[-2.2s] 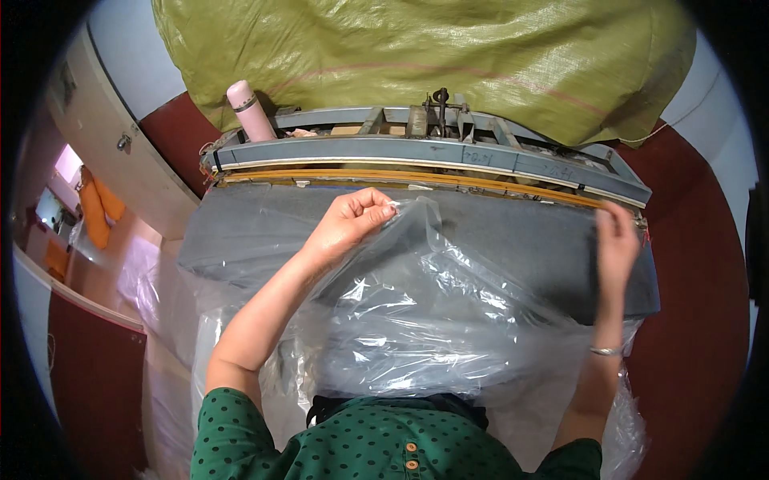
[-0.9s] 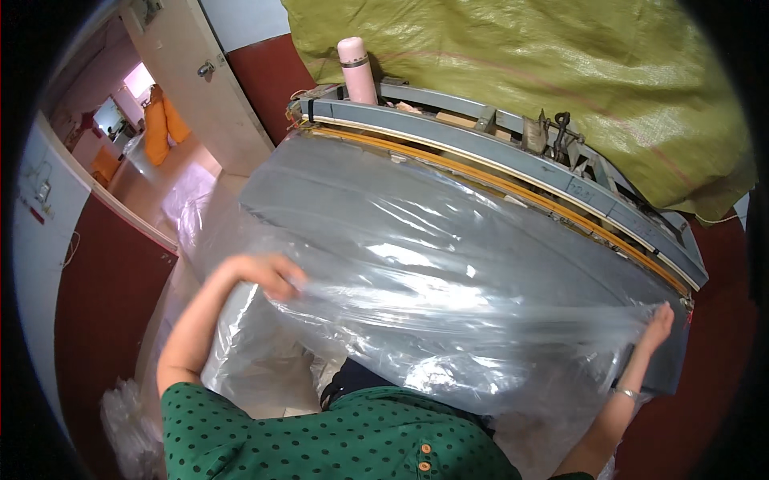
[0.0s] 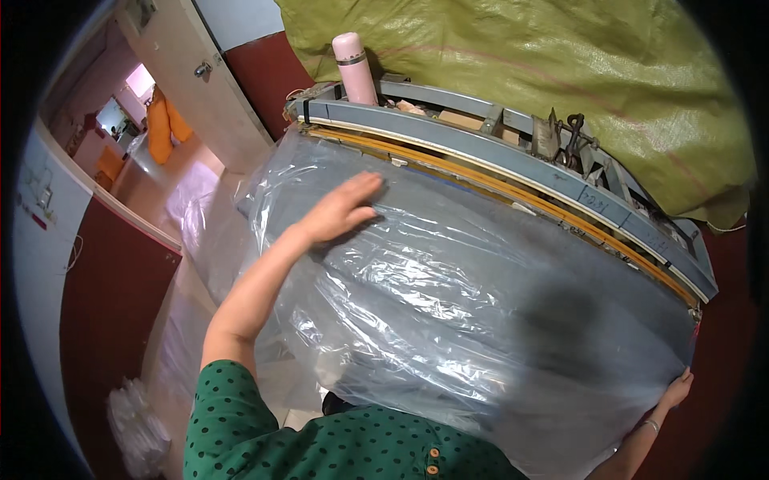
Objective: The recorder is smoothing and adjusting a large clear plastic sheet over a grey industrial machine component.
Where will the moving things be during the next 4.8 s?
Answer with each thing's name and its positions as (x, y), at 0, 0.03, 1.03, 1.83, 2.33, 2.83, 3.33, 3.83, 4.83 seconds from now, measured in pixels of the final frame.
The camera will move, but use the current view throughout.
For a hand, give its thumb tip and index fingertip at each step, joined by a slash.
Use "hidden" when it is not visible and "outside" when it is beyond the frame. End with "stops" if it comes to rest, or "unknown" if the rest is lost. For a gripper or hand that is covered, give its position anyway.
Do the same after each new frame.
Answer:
large clear plastic sheet: (433, 312) (434, 312) (497, 322) (491, 316) (432, 299) (457, 328) (458, 350) (455, 327) (465, 322)
left hand: (359, 205)/(360, 180) (374, 210)/(377, 186) (353, 142)/(354, 148) (348, 141)/(346, 140) (285, 162)/(282, 156) (317, 251)/(321, 239) (404, 273)/(410, 256) (348, 193)/(344, 198) (369, 164)/(365, 165)
right hand: (689, 367)/(687, 373) (689, 367)/(687, 373) (692, 309)/(688, 313) (696, 295)/(698, 296) (556, 249)/(558, 253) (661, 351)/(660, 360) (659, 352)/(659, 361) (659, 352)/(658, 362) (671, 345)/(667, 353)

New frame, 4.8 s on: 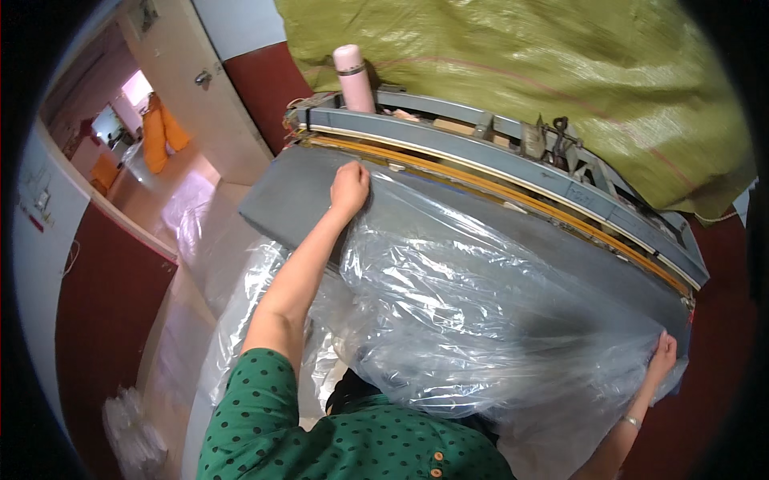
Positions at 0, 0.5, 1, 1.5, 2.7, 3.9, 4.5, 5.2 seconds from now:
large clear plastic sheet: (463, 318) (490, 309) (475, 297) (474, 315) (464, 345) (394, 284) (359, 284) (226, 329)
left hand: (367, 170)/(363, 171) (355, 145)/(352, 152) (338, 150)/(336, 152) (384, 198)/(381, 198) (326, 312)/(332, 307) (232, 177)/(235, 171) (218, 294)/(219, 294) (169, 209)/(169, 195)
right hand: (666, 333)/(662, 341) (664, 273)/(662, 278) (668, 277)/(668, 279) (643, 392)/(643, 400) (657, 228)/(652, 229) (693, 308)/(694, 315) (640, 234)/(643, 231) (333, 374)/(329, 366)

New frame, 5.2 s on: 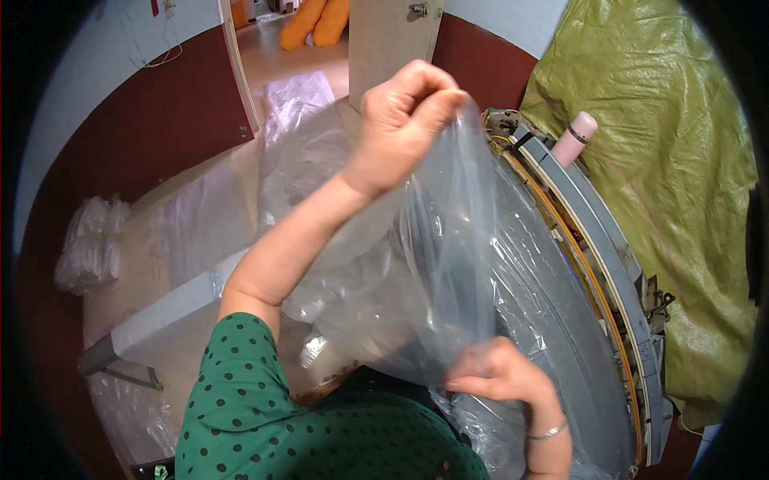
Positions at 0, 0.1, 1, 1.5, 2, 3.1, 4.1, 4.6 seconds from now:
large clear plastic sheet: (415, 288) (422, 294) (465, 326) (545, 416) (556, 453) (539, 442) (500, 351) (505, 362)
left hand: (481, 134)/(476, 117) (453, 236)/(472, 186) (254, 319)/(260, 307) (576, 356)/(609, 346) (625, 414)/(615, 403) (525, 298)/(524, 295) (512, 220)/(515, 212) (535, 247)/(535, 242)
right hand: (462, 381)/(461, 371) (542, 367)/(540, 361) (604, 396)/(606, 390) (579, 455)/(583, 450) (595, 445)/(620, 439) outside outside outside

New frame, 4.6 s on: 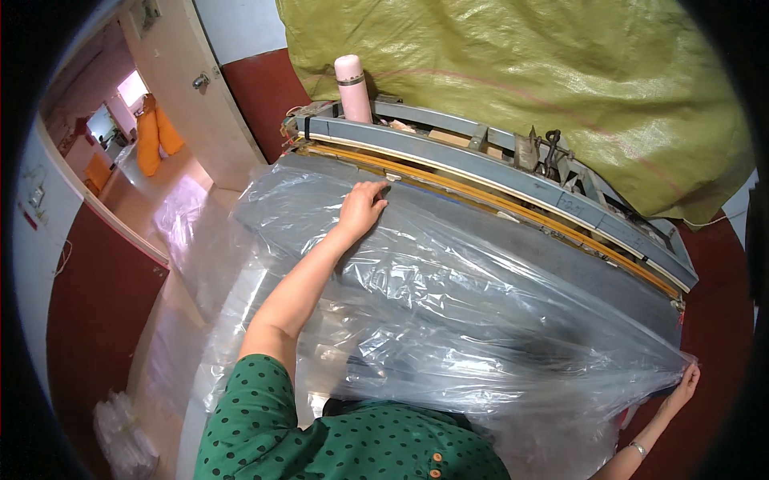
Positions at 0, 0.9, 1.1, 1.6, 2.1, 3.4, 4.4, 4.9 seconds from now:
large clear plastic sheet: (433, 318) (487, 318) (479, 314) (438, 300) (429, 327) (474, 310) (500, 332) (486, 348)
left hand: (387, 201)/(384, 196) (349, 153)/(348, 159) (333, 152)/(335, 156) (316, 171)/(312, 169) (362, 262)/(358, 229) (315, 149)/(315, 154) (274, 188)/(273, 185) (380, 353)/(384, 352)
right hand: (692, 366)/(689, 363) (659, 287)/(660, 291) (662, 286)/(663, 286) (567, 233)/(572, 226) (655, 332)/(656, 340) (659, 279)/(656, 284) (682, 359)/(687, 370) (680, 296)/(680, 297)

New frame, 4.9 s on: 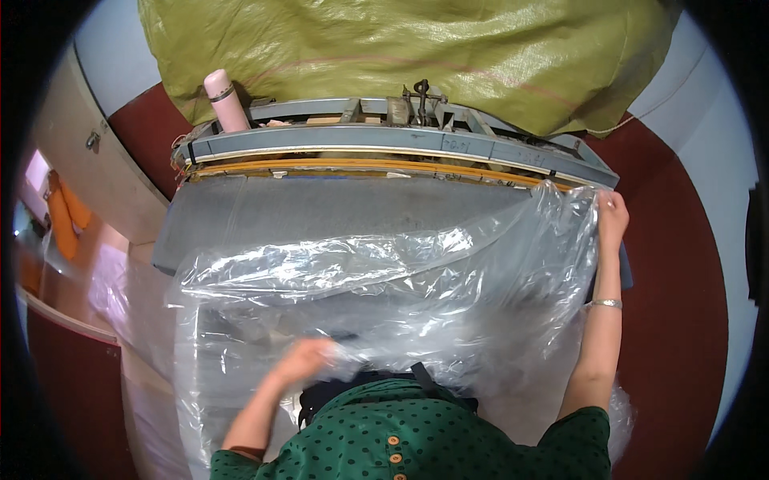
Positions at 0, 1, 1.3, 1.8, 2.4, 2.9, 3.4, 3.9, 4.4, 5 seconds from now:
large clear plastic sheet: (415, 306) (375, 307) (350, 317) (412, 312) (415, 346) (325, 280) (350, 286) (442, 318) (465, 318) (440, 318)
left hand: (320, 349)/(324, 347) (371, 172)/(354, 170) (356, 193)/(348, 191) (364, 372)/(372, 365) (261, 394)/(266, 387) (147, 163)/(137, 157) (199, 208)/(190, 199) (301, 176)/(305, 177) (521, 355)/(526, 334) (491, 367)/(495, 357)
right hand: (600, 193)/(600, 195) (400, 181)/(398, 174) (371, 183)/(368, 178) (555, 187)/(551, 186) (641, 282)/(641, 279) (630, 254)/(630, 256) (622, 249)/(625, 250) (611, 240)/(611, 247) (607, 237)/(604, 245) (610, 236)/(609, 241)

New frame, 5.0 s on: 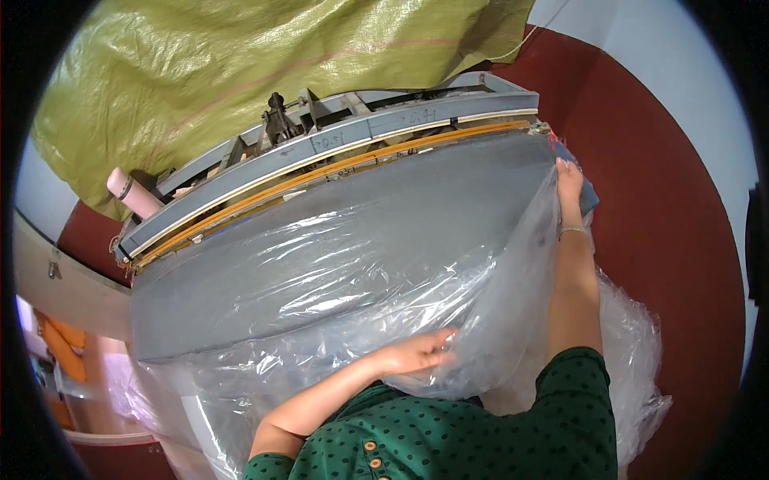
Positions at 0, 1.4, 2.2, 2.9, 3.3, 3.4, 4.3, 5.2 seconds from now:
large clear plastic sheet: (396, 312) (298, 330) (312, 322) (337, 291) (349, 279) (350, 275) (312, 296) (309, 340)
left hand: (452, 354)/(459, 338) (186, 319)/(173, 296) (192, 280)/(186, 275) (147, 259)/(152, 262) (152, 258)/(155, 262) (152, 256)/(154, 261) (162, 281)/(165, 288) (236, 398)/(234, 396)
right hand: (558, 160)/(560, 165) (564, 160)/(569, 160) (594, 158)/(590, 158) (574, 138)/(571, 140) (521, 125)/(524, 128) (522, 125)/(526, 128) (588, 144)/(591, 142) (445, 155)/(447, 155)

